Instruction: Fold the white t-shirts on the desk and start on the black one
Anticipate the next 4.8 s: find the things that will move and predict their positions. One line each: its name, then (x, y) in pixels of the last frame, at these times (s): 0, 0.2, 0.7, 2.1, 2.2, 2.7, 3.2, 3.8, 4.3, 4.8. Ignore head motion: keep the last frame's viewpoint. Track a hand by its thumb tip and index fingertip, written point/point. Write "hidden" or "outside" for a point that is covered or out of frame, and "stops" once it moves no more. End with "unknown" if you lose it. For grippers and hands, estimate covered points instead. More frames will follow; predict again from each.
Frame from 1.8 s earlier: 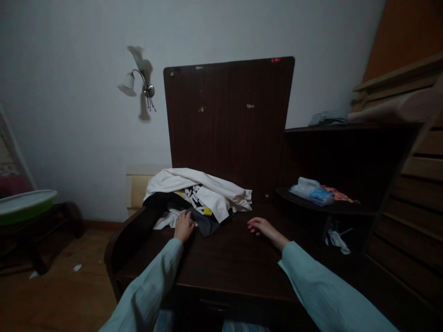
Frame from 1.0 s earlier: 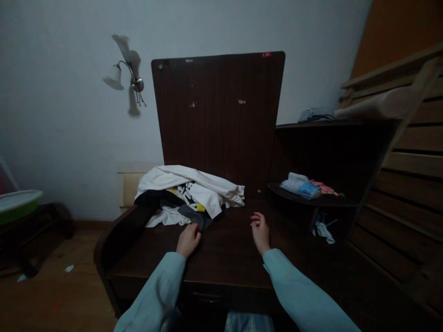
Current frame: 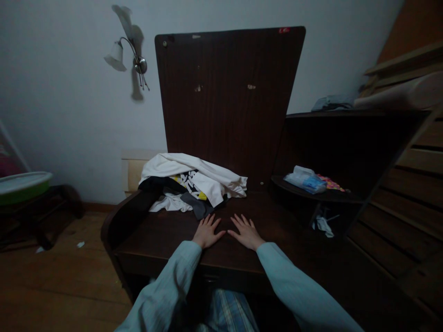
white t-shirt: (196, 170) (196, 170) (196, 170) (196, 170) (196, 170) (196, 170) (197, 170) (197, 183) (222, 197) hidden

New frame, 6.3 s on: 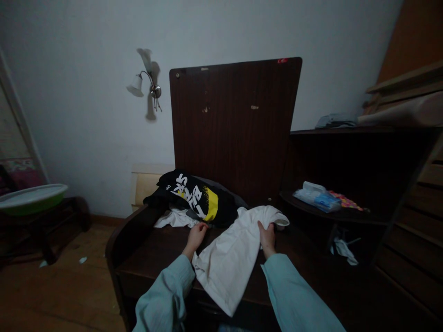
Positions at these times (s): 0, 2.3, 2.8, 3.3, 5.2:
white t-shirt: (235, 252) (229, 271) (226, 265) (236, 262) (230, 278)
left hand: (204, 228)/(208, 229) (226, 246)/(226, 236) (211, 228)/(213, 230) (189, 219)/(201, 220) unknown
right hand: (259, 222)/(264, 224) (241, 231)/(238, 229) (247, 224)/(247, 226) (257, 219)/(258, 217) (229, 244)/(232, 246)

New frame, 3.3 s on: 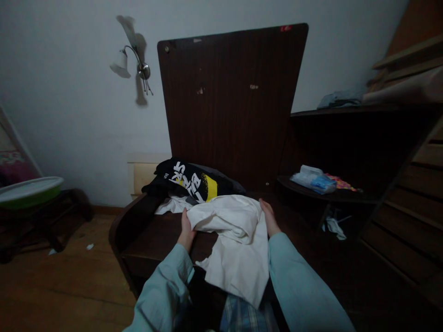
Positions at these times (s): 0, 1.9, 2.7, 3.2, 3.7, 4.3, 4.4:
white t-shirt: (235, 242) (231, 256) (240, 254) (229, 253) (230, 247) (226, 244) (226, 244)
right hand: (255, 203)/(256, 201) (229, 226)/(231, 228) (248, 219)/(247, 215) (251, 205)/(249, 203) (247, 204)/(245, 201) (295, 184)/(293, 186) (295, 187)/(294, 188)

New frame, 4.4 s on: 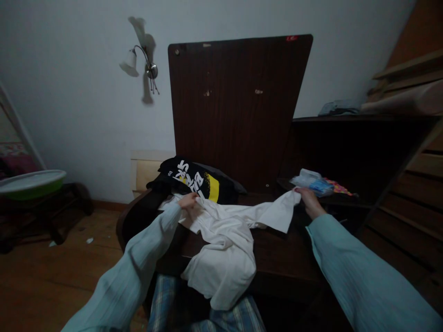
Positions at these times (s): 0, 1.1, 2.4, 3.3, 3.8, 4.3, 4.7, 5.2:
white t-shirt: (227, 240) (228, 238) (226, 238) (236, 209) (230, 232) (226, 220) (225, 235) (222, 243)
left hand: (197, 202)/(198, 198) (204, 185)/(203, 186) (189, 192)/(186, 190) (172, 147)/(174, 152) (178, 168)/(170, 177) (172, 147)/(166, 146) (189, 179)/(184, 174) (177, 225)/(167, 234)
right hand: (294, 189)/(294, 190) (255, 203)/(255, 211) (274, 208)/(272, 209) unknown

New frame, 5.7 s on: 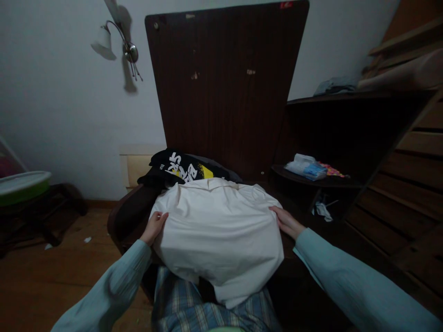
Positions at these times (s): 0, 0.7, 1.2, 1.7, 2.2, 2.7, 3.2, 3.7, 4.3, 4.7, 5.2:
white t-shirt: (218, 235) (221, 235) (223, 238) (231, 235) (230, 241) (233, 243) (236, 245) (233, 243) (236, 245) stops
left hand: (169, 212)/(164, 217) (172, 211)/(168, 214) (169, 208)/(165, 212) (161, 195)/(158, 197) (174, 217)/(176, 212) (211, 224)/(211, 214) (219, 211)/(215, 217) (214, 209)/(214, 200) (222, 214)/(220, 205) (223, 209)/(221, 206) (225, 212)/(225, 209)
right hand: (267, 209)/(266, 209) (269, 214)/(259, 218) (264, 202)/(258, 207) (295, 177)/(295, 179) (286, 211)/(285, 207) (258, 212)/(252, 213) (254, 211)/(256, 214) (246, 211)/(245, 199) (243, 209)/(249, 201) (243, 205)/(249, 200) (258, 204)/(260, 203)

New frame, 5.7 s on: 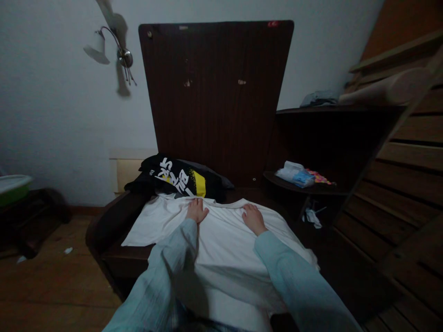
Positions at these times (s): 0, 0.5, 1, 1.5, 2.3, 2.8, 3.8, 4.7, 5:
left hand: (206, 209)/(201, 200) (204, 207)/(204, 202) (209, 226)/(208, 217) (213, 217)/(209, 210) (214, 219)/(207, 210) (181, 225)/(181, 216) (140, 219)/(136, 218) (170, 261)/(173, 251) (167, 261)/(170, 258)
right hand: (245, 213)/(243, 209) (234, 213)/(239, 204) (235, 224)/(238, 213) (235, 220)/(238, 211) unknown

